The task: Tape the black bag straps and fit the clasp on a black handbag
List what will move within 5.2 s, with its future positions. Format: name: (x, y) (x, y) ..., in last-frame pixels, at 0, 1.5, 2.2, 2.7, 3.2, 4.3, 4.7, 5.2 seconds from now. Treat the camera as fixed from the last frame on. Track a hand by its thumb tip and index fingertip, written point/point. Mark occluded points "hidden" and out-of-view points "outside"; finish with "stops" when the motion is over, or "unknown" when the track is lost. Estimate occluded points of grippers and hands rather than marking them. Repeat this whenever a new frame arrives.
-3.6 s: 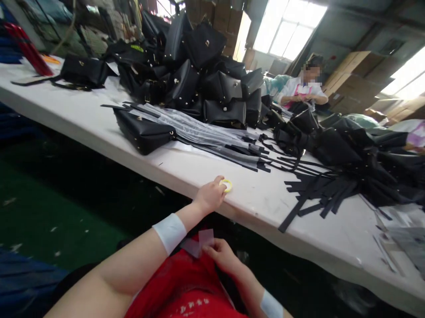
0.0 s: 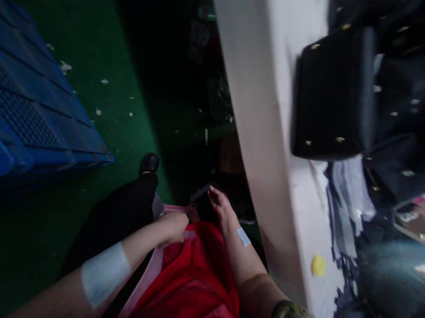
black bag strap: (201, 193) outside outside outside outside hidden hidden hidden
translucent plastic strap sleeve: (187, 233) outside outside outside outside outside hidden hidden
left hand: (186, 238)/(181, 234) outside outside outside outside unknown
right hand: (210, 188)/(212, 184) outside outside outside outside unknown

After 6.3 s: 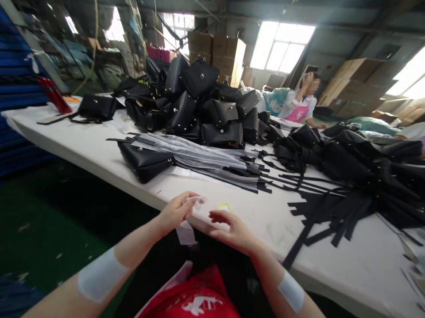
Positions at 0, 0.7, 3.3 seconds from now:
translucent plastic strap sleeve: (187, 225) (199, 248) hidden
left hand: (199, 197)/(202, 199) (187, 217)/(196, 214) unknown
right hand: (211, 233)/(210, 215) (192, 248)/(192, 256) (288, 242)/(290, 233)

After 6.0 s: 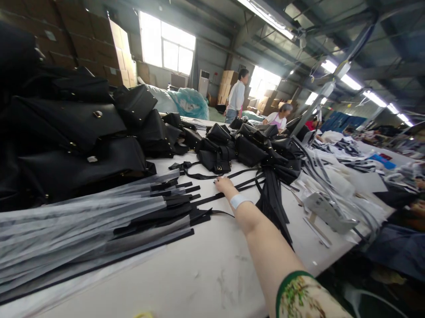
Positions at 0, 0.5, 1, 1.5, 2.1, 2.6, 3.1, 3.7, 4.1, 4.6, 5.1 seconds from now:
black bag strap: (216, 195) (221, 199) (230, 228) outside outside outside outside outside outside outside outside
right hand: (216, 182)/(218, 180) (219, 185)/(219, 184) (185, 274)/(182, 267) outside outside outside outside outside outside outside outside

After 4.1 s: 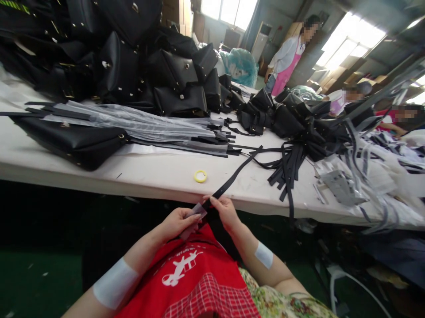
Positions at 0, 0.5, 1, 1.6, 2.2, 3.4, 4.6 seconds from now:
yellow tape roll: (200, 176) (200, 176) (200, 176) (200, 176) (200, 176) (200, 176) (225, 174)
black bag strap: (218, 194) (215, 193) (219, 195) (213, 200) (203, 199) (165, 160) hidden
translucent plastic strap sleeve: (193, 219) (198, 208) (199, 212) (195, 217) (190, 213) (128, 161) hidden
left hand: (202, 216)/(199, 225) (202, 208)/(199, 220) (206, 211)/(199, 224) (204, 209)/(201, 222) (197, 205)/(198, 217) unknown
right hand: (210, 200)/(204, 201) (207, 200)/(201, 200) (218, 194)/(210, 194) (223, 185)/(215, 186) (198, 200)/(191, 202) (235, 155)/(232, 152) (223, 175)/(225, 169)

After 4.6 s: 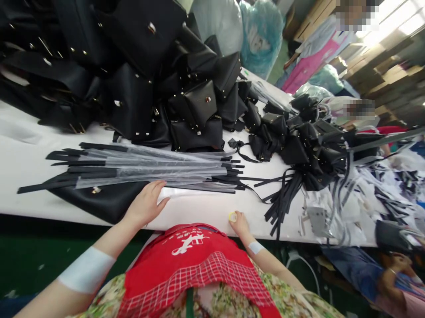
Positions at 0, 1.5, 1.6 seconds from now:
bundle of plastic-sleeved black straps: (153, 168) (163, 167) (161, 166)
left hand: (167, 196)/(167, 184) (182, 178)/(183, 176) (182, 176)/(183, 175)
right hand: (232, 221)/(233, 212) (199, 192)/(200, 169) (199, 189)/(200, 168)

